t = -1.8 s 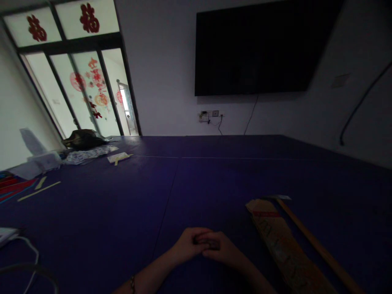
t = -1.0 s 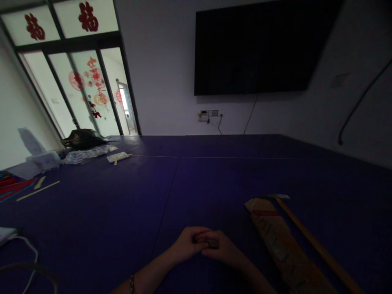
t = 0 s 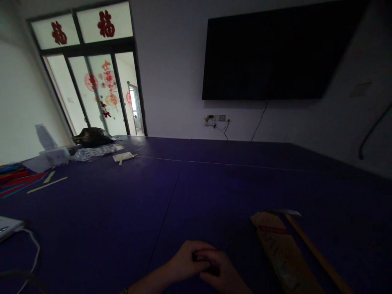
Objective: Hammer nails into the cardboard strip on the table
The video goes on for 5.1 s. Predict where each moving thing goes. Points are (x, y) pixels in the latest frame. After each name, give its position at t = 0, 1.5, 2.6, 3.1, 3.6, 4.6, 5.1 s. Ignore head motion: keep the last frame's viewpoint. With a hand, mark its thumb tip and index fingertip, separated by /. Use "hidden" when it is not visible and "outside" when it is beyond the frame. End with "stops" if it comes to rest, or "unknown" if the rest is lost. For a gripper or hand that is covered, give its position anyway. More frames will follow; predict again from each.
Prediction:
brown cardboard strip: (284, 258) (284, 258) (287, 265) (263, 253) (220, 256) (211, 237) (211, 234)
left hand: (206, 269)/(217, 253) (203, 267)/(214, 253) (208, 260)/(209, 241) (206, 260)/(209, 242) (196, 264)/(199, 233) (195, 253)/(196, 235) (196, 252)/(197, 232)
right hand: (202, 276)/(196, 257) (199, 273)/(194, 256) (313, 292)/(305, 276) (287, 277)/(273, 261) (240, 261)/(225, 247) (252, 267)/(241, 241) (243, 265)/(235, 240)

